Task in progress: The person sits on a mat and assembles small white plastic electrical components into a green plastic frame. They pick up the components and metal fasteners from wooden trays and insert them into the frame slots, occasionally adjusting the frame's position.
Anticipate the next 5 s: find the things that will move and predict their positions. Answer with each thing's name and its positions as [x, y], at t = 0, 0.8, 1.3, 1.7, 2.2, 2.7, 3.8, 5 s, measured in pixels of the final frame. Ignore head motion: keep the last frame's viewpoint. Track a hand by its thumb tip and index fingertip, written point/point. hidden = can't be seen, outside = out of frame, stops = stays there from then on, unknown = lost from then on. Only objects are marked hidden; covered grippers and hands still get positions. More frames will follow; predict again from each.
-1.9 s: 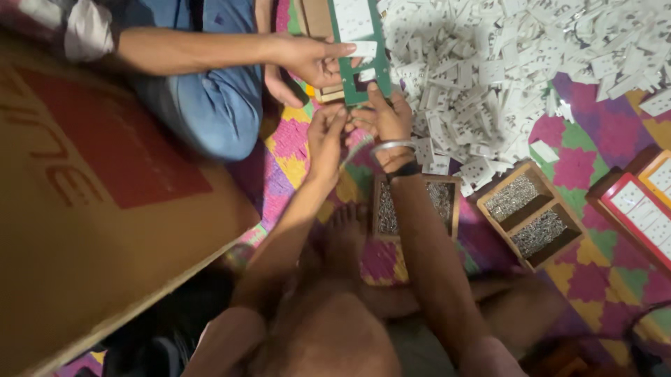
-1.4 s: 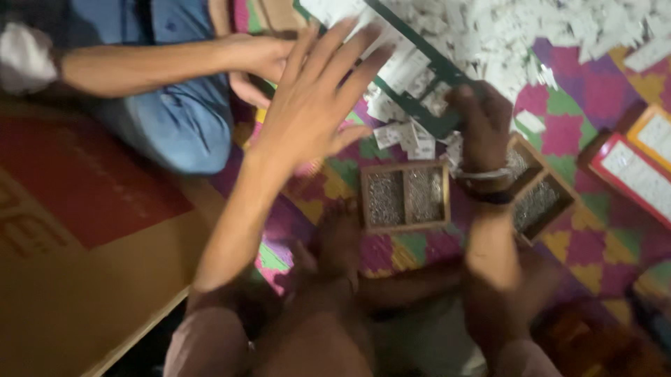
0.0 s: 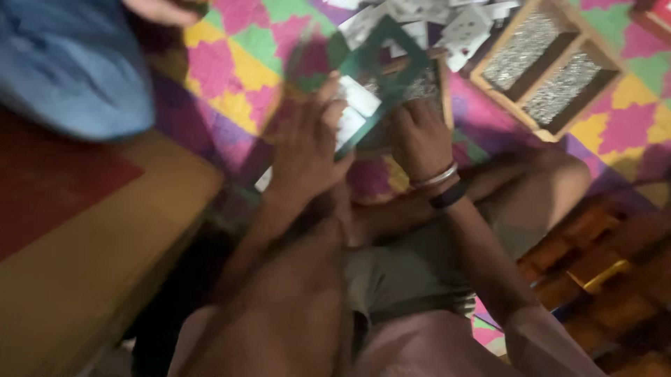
green plastic switchboard frame: [338, 113] [350, 117] [356, 119] [350, 118] [306, 101] [313, 107] [350, 125] [340, 116]
white plastic switch module: hidden hidden hidden hidden hidden hidden [391, 97] [374, 82]
left hand: [352, 145]/[343, 101] [356, 148]/[384, 113] [368, 143]/[380, 113] [365, 144]/[368, 104] [319, 128]/[313, 74] [329, 135]/[309, 72] [349, 131]/[380, 100] [349, 143]/[346, 79]
right hand: [390, 124]/[393, 115] [378, 136]/[383, 122] [414, 140]/[417, 132] [425, 122]/[426, 115] [412, 2]/outside outside [395, 106]/[401, 94] [381, 134]/[383, 125]

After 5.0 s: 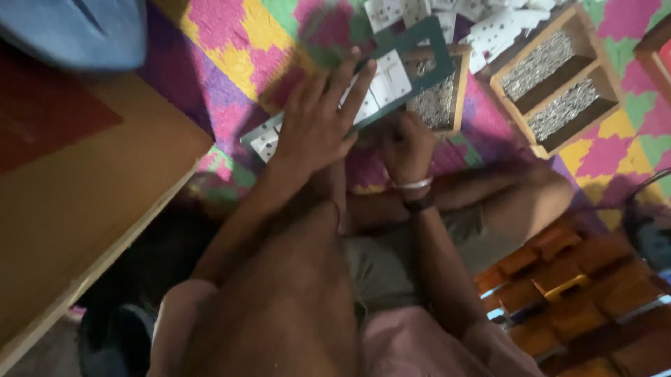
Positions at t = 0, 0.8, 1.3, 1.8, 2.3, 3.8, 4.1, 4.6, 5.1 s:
green plastic switchboard frame: [348, 101] [343, 101] [348, 109] [349, 114] [349, 114] [345, 109] [345, 111] [347, 112] [349, 114]
white plastic switch module: [394, 73] [389, 73] [395, 85] [399, 89] [398, 90] [392, 83] [393, 85] stops
left hand: [352, 131]/[370, 63] [346, 126]/[367, 69] [349, 122]/[375, 81] [354, 116]/[376, 83] [360, 122]/[375, 81] [350, 134]/[359, 74] [350, 137]/[360, 77] [347, 128]/[362, 76] [347, 128]/[362, 79]
right hand: [382, 127]/[387, 118] [395, 151]/[393, 134] [418, 122]/[419, 117] [412, 111]/[413, 104] [412, 108]/[435, 96] [392, 143]/[394, 141] [396, 135]/[399, 124] [396, 122]/[395, 115] [392, 117]/[407, 111]

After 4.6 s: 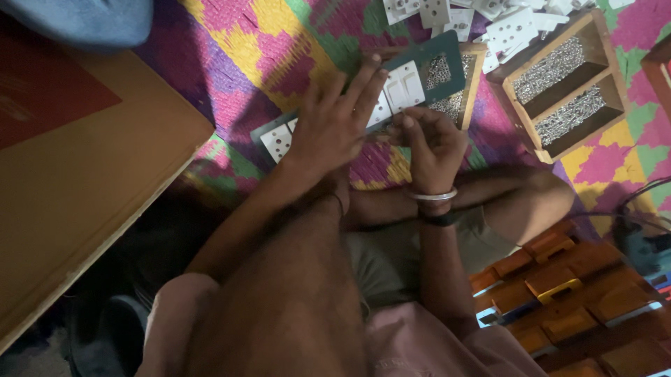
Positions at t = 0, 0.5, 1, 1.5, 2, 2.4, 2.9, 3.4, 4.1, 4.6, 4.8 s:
green plastic switchboard frame: [359, 106] [361, 108] [351, 93] [352, 103] [362, 113] [365, 115] [366, 111] [379, 129] [373, 135] [356, 101] [344, 95]
white plastic switch module: [411, 83] [413, 85] [402, 64] [405, 77] [410, 92] [414, 91] [419, 90] [421, 105] [408, 114] [397, 79] [391, 68]
left hand: [357, 123]/[379, 70] [356, 123]/[379, 73] [353, 121]/[367, 54] [352, 105]/[372, 65] [363, 118]/[385, 85] [363, 113]/[384, 86] [362, 123]/[384, 85] [391, 103]/[377, 90] [385, 114]/[370, 111] [368, 131]/[358, 55] [363, 116]/[351, 39]
right hand: [408, 120]/[408, 112] [403, 113]/[419, 108] [384, 109]/[386, 96] [414, 119]/[421, 115] [419, 92]/[419, 83] [408, 99]/[410, 86] [458, 90]/[484, 89] [447, 108]/[442, 106] [434, 116]/[433, 108] [442, 99]/[432, 97] [390, 116]/[393, 101]

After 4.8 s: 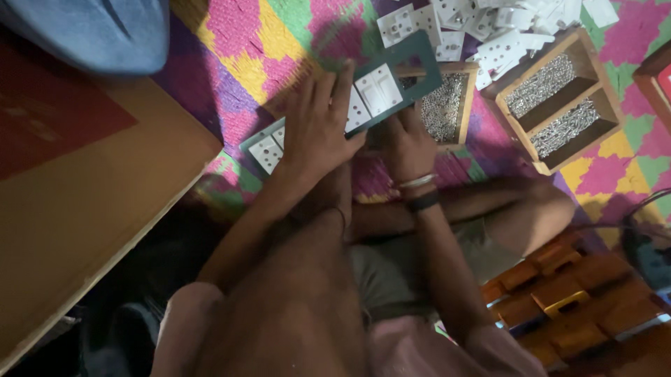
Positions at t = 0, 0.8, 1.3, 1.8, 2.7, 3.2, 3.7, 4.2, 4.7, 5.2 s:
green plastic switchboard frame: [342, 111] [346, 123] [348, 130] [354, 127] [358, 154] [357, 156] [356, 158] [368, 130] [326, 80] [334, 84]
white plastic switch module: [386, 86] [397, 105] [400, 112] [398, 114] [396, 131] [391, 136] [388, 135] [376, 85] [359, 6] [365, 8]
left hand: [361, 131]/[347, 60] [364, 143]/[365, 75] [360, 146]/[372, 83] [365, 148]/[373, 89] [389, 119]/[382, 109] [380, 125]/[376, 112] [376, 119]/[379, 93] [372, 152]/[398, 72] [296, 75]/[361, 47] [315, 73]/[371, 48]
right hand: [388, 131]/[390, 116] [414, 111]/[418, 107] [410, 109]/[412, 100] [410, 112]/[441, 78] [438, 110]/[426, 118] [431, 111]/[422, 120] [431, 111]/[420, 120] [491, 79]/[462, 80] [422, 125]/[425, 117] [422, 111]/[423, 112]

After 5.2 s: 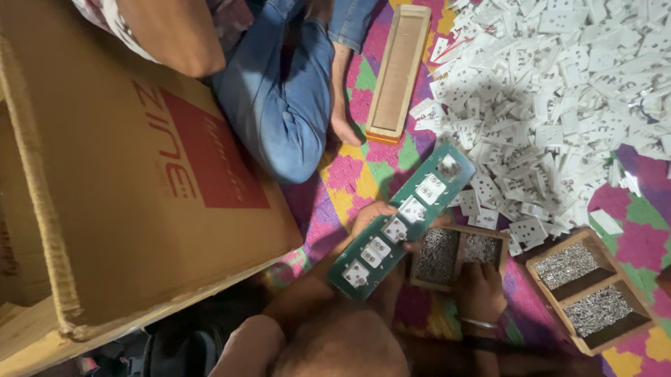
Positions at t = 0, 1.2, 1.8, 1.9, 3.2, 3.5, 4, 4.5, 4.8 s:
green plastic switchboard frame: [403, 222] [407, 250] [408, 251] [408, 251] [409, 245] stops
white plastic switch module: [433, 184] [441, 223] [442, 224] [442, 224] [444, 216] stops
left hand: [392, 212]/[433, 208] [400, 249]/[419, 263] [402, 251]/[421, 264] [401, 251]/[421, 259] [408, 234]/[428, 242] [410, 233]/[430, 239] [397, 237]/[424, 238] [400, 234]/[429, 233] [404, 231]/[431, 232]
right hand: [466, 268]/[467, 270] [461, 232]/[456, 233] [459, 236]/[456, 238] [459, 236]/[456, 237] [454, 224]/[457, 221] [456, 226]/[458, 221] [456, 230]/[462, 228] [454, 231]/[458, 225] [454, 225]/[461, 226]

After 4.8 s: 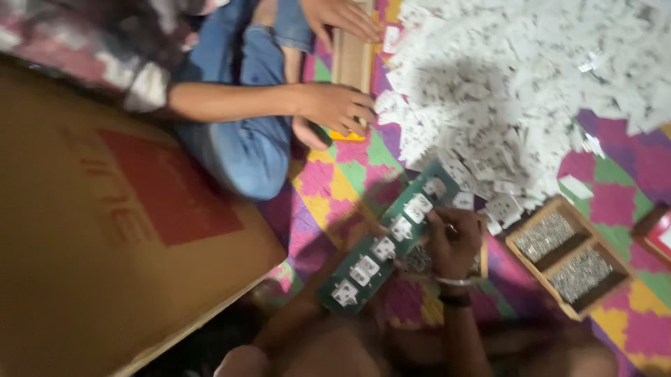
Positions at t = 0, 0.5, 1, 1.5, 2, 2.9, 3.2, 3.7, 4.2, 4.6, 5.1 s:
green plastic switchboard frame: [390, 239] [393, 236] [392, 236] [387, 243] [388, 245] [389, 252] [389, 254] [392, 253] [394, 253] [390, 254] [384, 242]
white plastic switch module: [421, 203] [423, 201] [422, 202] [418, 211] [418, 213] [421, 219] [423, 221] [424, 221] [426, 223] [422, 224] [414, 208]
left hand: [383, 228]/[410, 224] [388, 227]/[416, 227] [388, 229]/[413, 228] [374, 236]/[403, 231] [378, 241]/[408, 232] [382, 254]/[401, 258] [386, 257]/[396, 274] [386, 257]/[396, 271] [384, 253]/[401, 266] [384, 252]/[402, 263] [379, 243]/[408, 241]
right hand: [430, 215]/[437, 214] [432, 213]/[436, 209] [430, 211]/[439, 215] [423, 222]/[437, 221] [431, 224]/[435, 219] [437, 229]/[439, 223] [433, 228]/[439, 225] [436, 229]/[440, 226] [439, 235]/[443, 234] [457, 229]/[447, 234] [442, 248]/[448, 222]

